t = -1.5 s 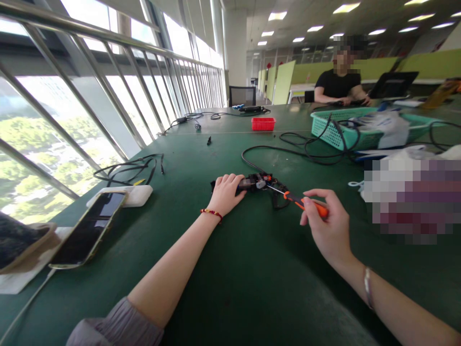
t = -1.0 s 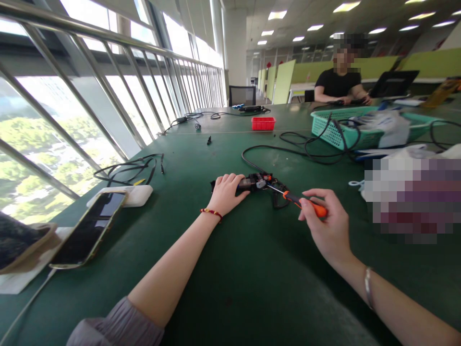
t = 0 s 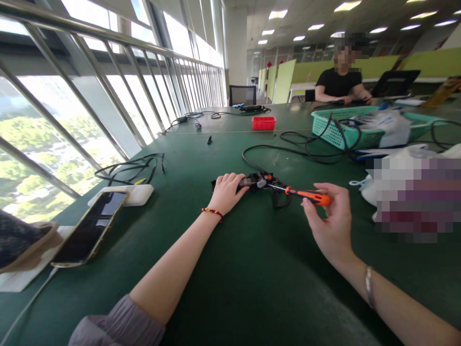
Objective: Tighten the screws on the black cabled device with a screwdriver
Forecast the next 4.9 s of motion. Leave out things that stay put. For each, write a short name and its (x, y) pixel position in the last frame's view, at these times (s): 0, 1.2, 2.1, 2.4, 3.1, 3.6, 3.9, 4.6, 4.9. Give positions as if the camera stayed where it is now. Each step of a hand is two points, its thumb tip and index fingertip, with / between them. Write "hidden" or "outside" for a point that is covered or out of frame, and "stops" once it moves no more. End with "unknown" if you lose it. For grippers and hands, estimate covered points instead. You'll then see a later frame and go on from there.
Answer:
orange and black screwdriver: (300, 194) (299, 202) (300, 202) (280, 211) (272, 220) (273, 220) (285, 203) (304, 191) (300, 191)
black cabled device: (244, 183) (244, 183) (246, 184) (234, 186) (153, 185) (157, 184) (165, 181) (261, 193) (258, 193)
left hand: (247, 187)/(245, 179) (247, 188)/(246, 179) (249, 190)/(245, 182) (238, 190)/(233, 183) (166, 184)/(151, 182) (162, 188)/(156, 181) (172, 180)/(166, 174) (237, 182)/(238, 177) (181, 187)/(187, 180)
right hand: (303, 201)/(315, 189) (301, 201)/(304, 199) (299, 202)/(303, 199) (280, 222)/(271, 212) (276, 234)/(264, 223) (275, 234)/(264, 223) (282, 214)/(275, 205) (297, 201)/(296, 187) (295, 203)/(293, 188)

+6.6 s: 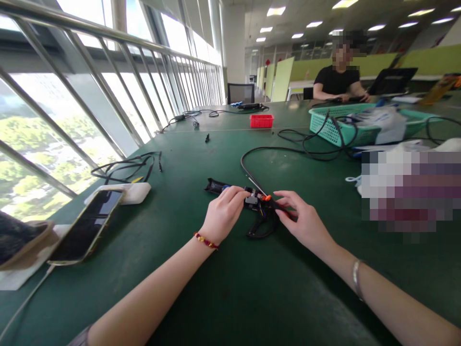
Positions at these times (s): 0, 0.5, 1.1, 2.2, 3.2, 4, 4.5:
orange and black screwdriver: (274, 204) (275, 204) (275, 205) (282, 195) (299, 206) stops
left hand: (243, 198)/(250, 196) (249, 204)/(256, 200) (236, 210)/(237, 211) (256, 204)/(255, 206) (245, 203)/(241, 187) (245, 204)/(240, 187) (240, 205)/(242, 185)
right hand: (278, 212)/(273, 196) (277, 212)/(273, 196) (276, 212)/(279, 214) (287, 201)/(288, 194) (305, 205)/(303, 204) (308, 205)/(302, 204) (316, 209)/(314, 199)

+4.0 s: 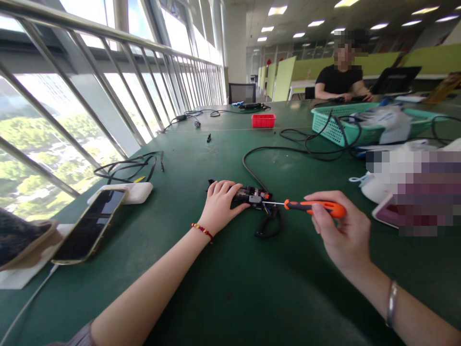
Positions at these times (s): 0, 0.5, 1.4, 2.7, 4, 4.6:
left hand: (247, 204)/(243, 188) (242, 205)/(244, 185) (248, 202)/(247, 181) (243, 202)/(245, 183) (241, 200)/(243, 203) (241, 201)/(244, 202)
right hand: (312, 205)/(306, 204) (321, 210)/(319, 200) (313, 210)/(322, 193) (308, 210)/(311, 203) (310, 209)/(323, 189) (314, 204)/(317, 195)

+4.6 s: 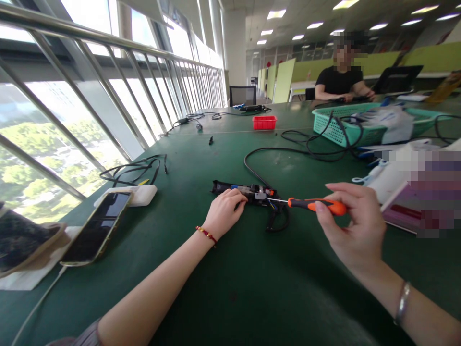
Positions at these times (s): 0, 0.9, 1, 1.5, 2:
right hand: (318, 205)/(321, 195) (314, 205)/(329, 184) (313, 205)/(318, 191) stops

